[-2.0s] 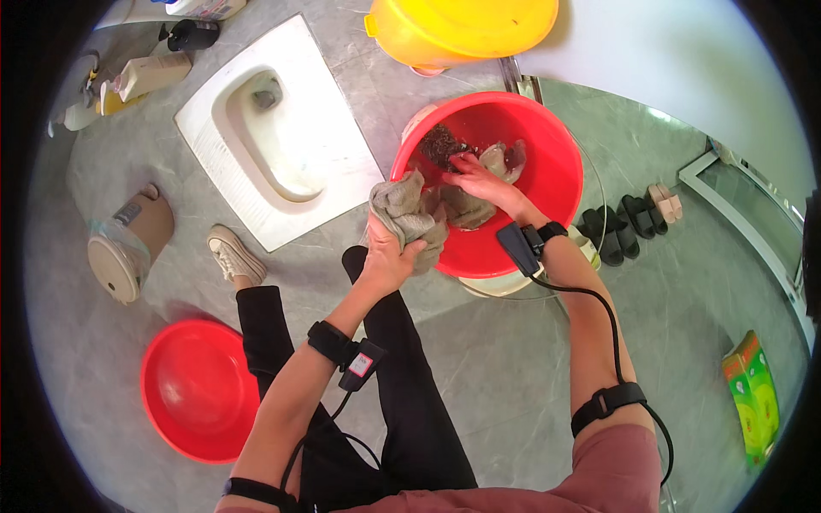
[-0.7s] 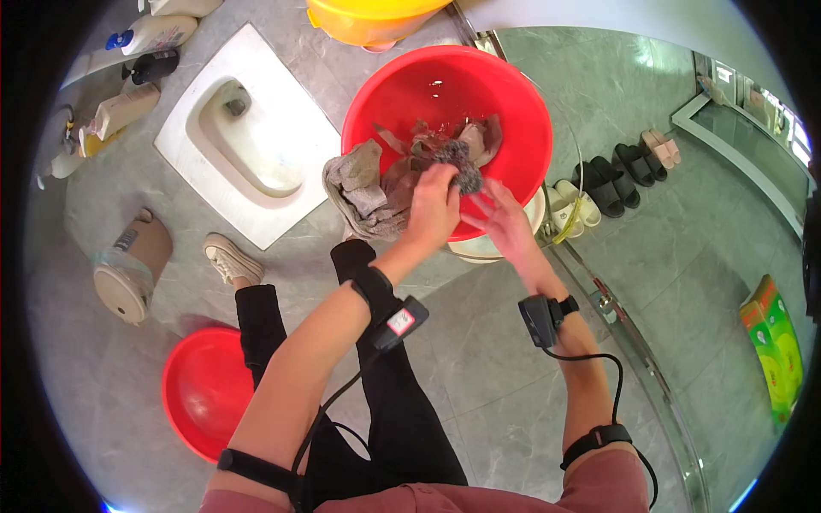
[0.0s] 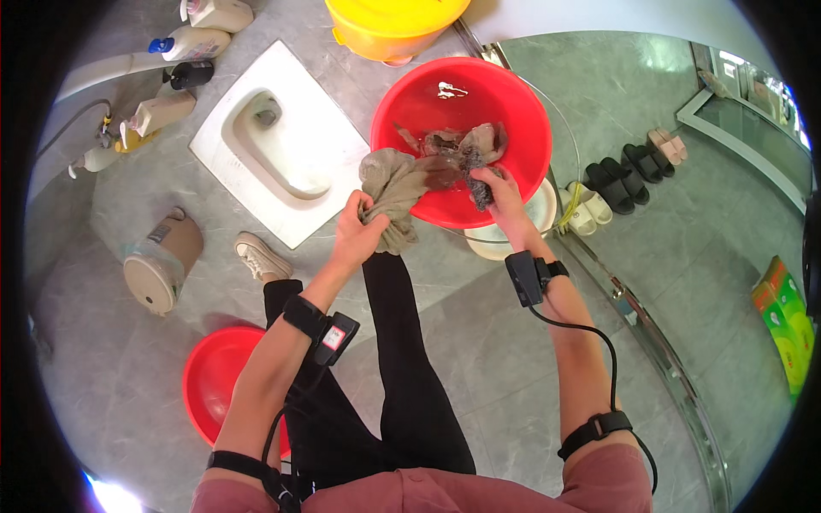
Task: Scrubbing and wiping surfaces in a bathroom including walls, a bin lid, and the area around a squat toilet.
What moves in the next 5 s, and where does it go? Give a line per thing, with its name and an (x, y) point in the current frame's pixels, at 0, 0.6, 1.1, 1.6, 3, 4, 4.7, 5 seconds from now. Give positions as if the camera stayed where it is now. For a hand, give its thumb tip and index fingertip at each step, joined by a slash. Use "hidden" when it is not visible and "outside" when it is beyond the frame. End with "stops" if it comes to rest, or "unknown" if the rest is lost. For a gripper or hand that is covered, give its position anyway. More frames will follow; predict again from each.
grey-beige cleaning cloth: (391, 192) (447, 184) (403, 193) (403, 188) (401, 205) (413, 259) (255, 253) (155, 276)
steel wool scrubber: (481, 187) (481, 182) (497, 195) (497, 195) (513, 253) (444, 156) (461, 137) (421, 160)
left hand: (384, 220)/(373, 204) (450, 217)/(428, 181) (389, 194)/(365, 185) (396, 200)/(359, 180) (389, 207)/(380, 185) (451, 219)/(409, 129) (246, 199)/(250, 185) (131, 234)/(135, 231)
right hand: (478, 170)/(478, 163) (492, 169)/(476, 162) (491, 201)/(503, 181) (496, 220)/(498, 192) (513, 268)/(531, 248) (467, 163)/(427, 155) (495, 130)/(464, 107) (478, 154)/(420, 119)

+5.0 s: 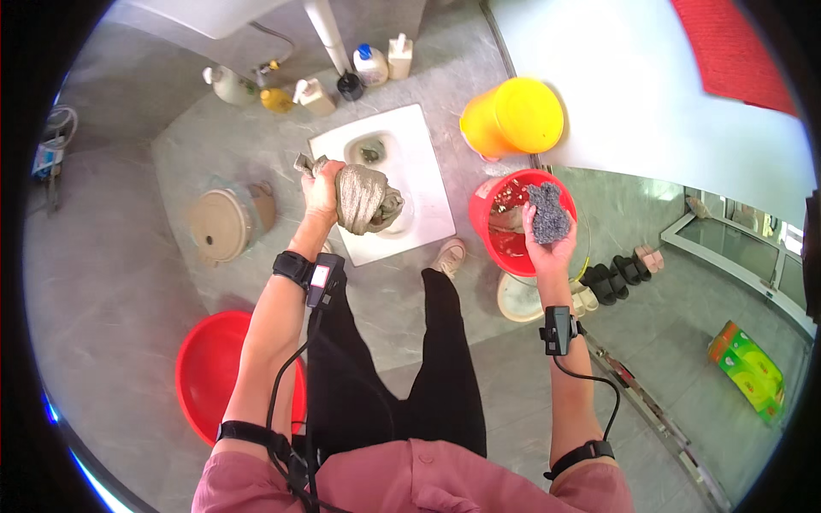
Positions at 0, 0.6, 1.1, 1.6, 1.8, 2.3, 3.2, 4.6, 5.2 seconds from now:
grey-beige cleaning cloth: (363, 199) (241, 137) (122, 51) hidden hidden hidden hidden hidden hidden
steel wool scrubber: (548, 213) (588, 276) outside hidden hidden hidden hidden hidden hidden
left hand: (345, 160)/(344, 162) (194, 85)/(229, 87) unknown
right hand: (574, 215)/(550, 196) (620, 276)/(596, 252) outside unknown

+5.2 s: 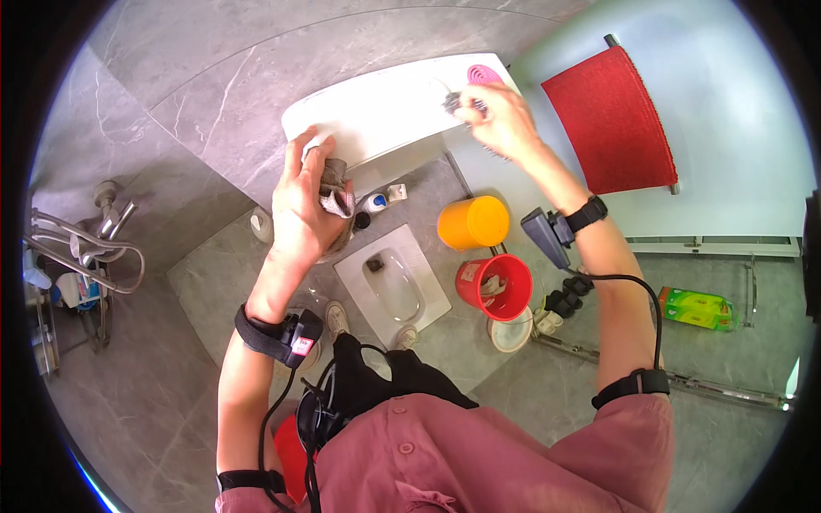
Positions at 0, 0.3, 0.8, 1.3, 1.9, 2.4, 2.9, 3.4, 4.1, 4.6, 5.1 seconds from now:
grey-beige cleaning cloth: (336, 192) (339, 190) (338, 194) (333, 197) (340, 194) (330, 261) (334, 273) (320, 286) (319, 263) (314, 269) (247, 217)
steel wool scrubber: (462, 105) (417, 107) (412, 115) (471, 93) (440, 74) (331, 98) (294, 136) (324, 174) (305, 147) (315, 162) (342, 171)
left hand: (342, 186)/(331, 144) (341, 183)/(332, 141) (336, 185)/(328, 144) (336, 187)/(327, 146) (337, 185)/(329, 144) (333, 230)/(289, 215) (326, 259)/(311, 240) (320, 278)/(315, 258) (314, 264)/(312, 245) (294, 268)/(306, 239) (252, 223)/(240, 198)
right hand: (456, 117)/(464, 111) (424, 111)/(430, 108) (429, 121)/(431, 117) (474, 93)/(479, 89) (448, 74)/(452, 70) (335, 111)/(322, 101) (313, 131)/(298, 133) (333, 162)/(324, 162) (316, 150)/(306, 146) (320, 156)/(315, 152) (353, 173)/(337, 163)

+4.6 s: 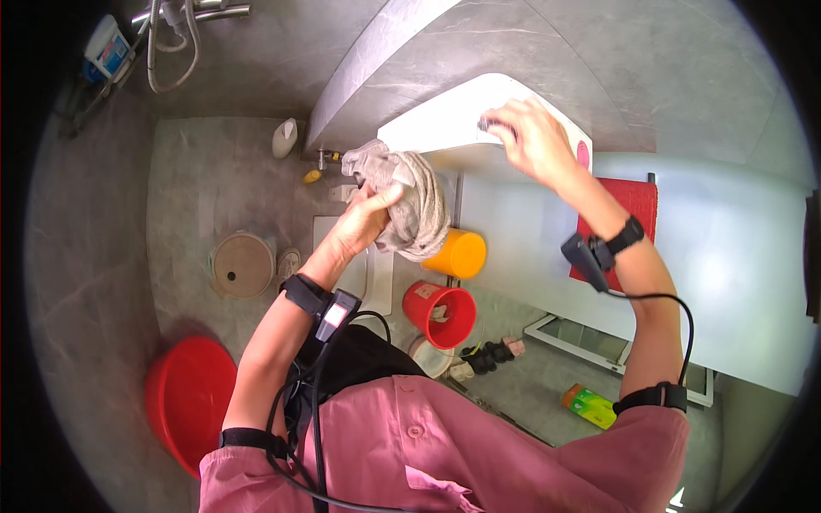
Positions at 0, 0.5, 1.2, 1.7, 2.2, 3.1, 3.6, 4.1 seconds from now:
grey-beige cleaning cloth: (408, 199) (421, 112) (511, 145) (504, 128) (552, 144) (544, 135) (455, 162) (525, 140)
steel wool scrubber: (490, 124) (520, 149) (551, 284) (544, 307) (537, 326) (511, 339) (480, 360) (486, 374)
left hand: (401, 185)/(411, 170) (430, 121)/(422, 93) (495, 167)/(509, 146) (501, 117)/(518, 85) (561, 177)/(585, 171) (555, 160)/(578, 151) (451, 185)/(467, 183) (521, 147)/(544, 157)
right hand: (500, 125)/(495, 118) (525, 157)/(522, 142) (557, 270)/(563, 256) (551, 294)/(555, 283) (544, 317)/(549, 308) (519, 330)/(524, 320) (486, 351)/(491, 344) (494, 366)/(499, 359)

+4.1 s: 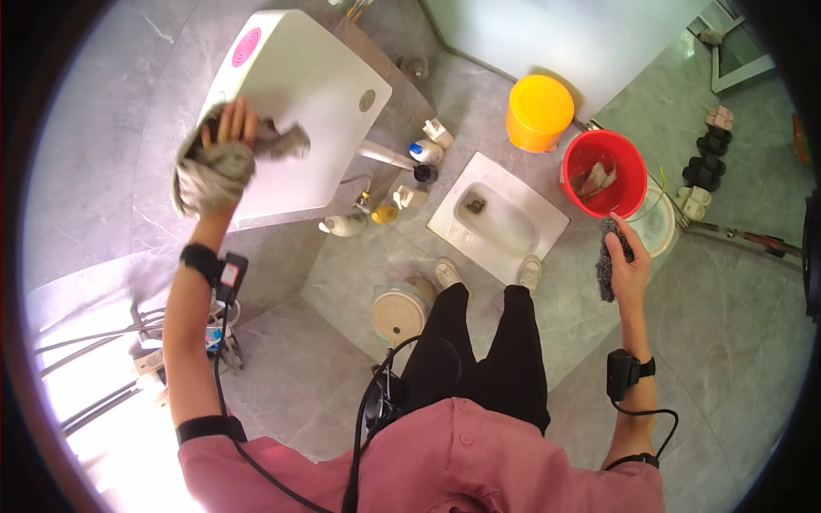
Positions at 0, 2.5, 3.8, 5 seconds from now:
grey-beige cleaning cloth: (218, 167) (345, 67) (214, 155) (303, 334)
steel wool scrubber: (608, 258) (634, 142) (563, 127) (579, 236)
left hand: (243, 143)/(251, 110) (362, 92)/(356, 90) (241, 102)/(220, 91) (277, 330)/(269, 321)
right hand: (610, 236)/(614, 216) (626, 117)/(621, 108) (530, 105)/(524, 91) (553, 231)/(547, 211)

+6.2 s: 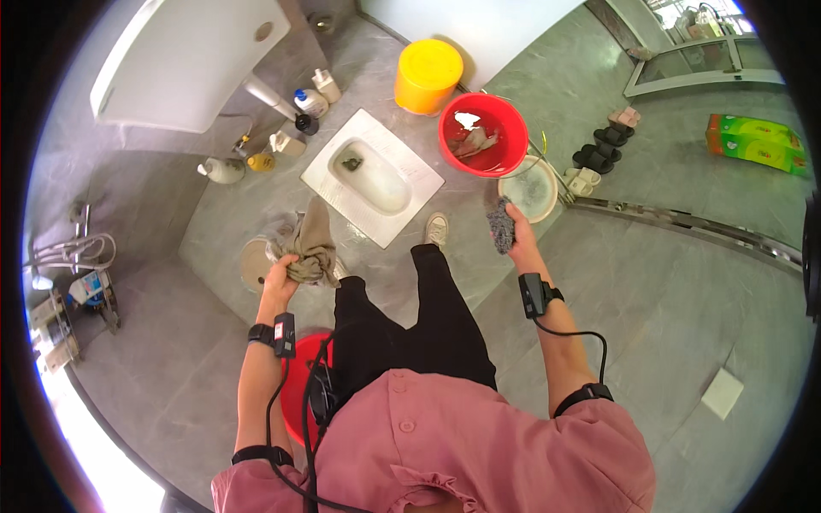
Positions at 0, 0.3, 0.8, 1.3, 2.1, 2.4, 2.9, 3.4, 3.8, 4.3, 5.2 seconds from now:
grey-beige cleaning cloth: (310, 248) (363, 236) (386, 212) (400, 196) (494, 140) (485, 141) (481, 140) (486, 126) (485, 136) (462, 157) (487, 141)
steel wool scrubber: (502, 224) (498, 195) (494, 180) (457, 147) stops
left hand: (294, 256)/(300, 248) (342, 240)/(343, 233) (382, 226)/(379, 218) (406, 205)/(403, 195) (483, 141)/(480, 138) (449, 134)/(444, 134) (377, 150)/(380, 153) (359, 170)/(364, 172) (372, 163)/(376, 164) (462, 143)/(465, 137) (480, 144)/(475, 145)
right hand: (509, 202)/(501, 199) (509, 171)/(502, 173) (498, 154)/(495, 156) (465, 173)/(464, 162) (531, 140)/(531, 137) (515, 146)/(511, 140) (497, 152)/(505, 136) (520, 128)/(518, 124) (498, 141)/(503, 128) (468, 169)/(463, 150) (493, 137)/(498, 129)

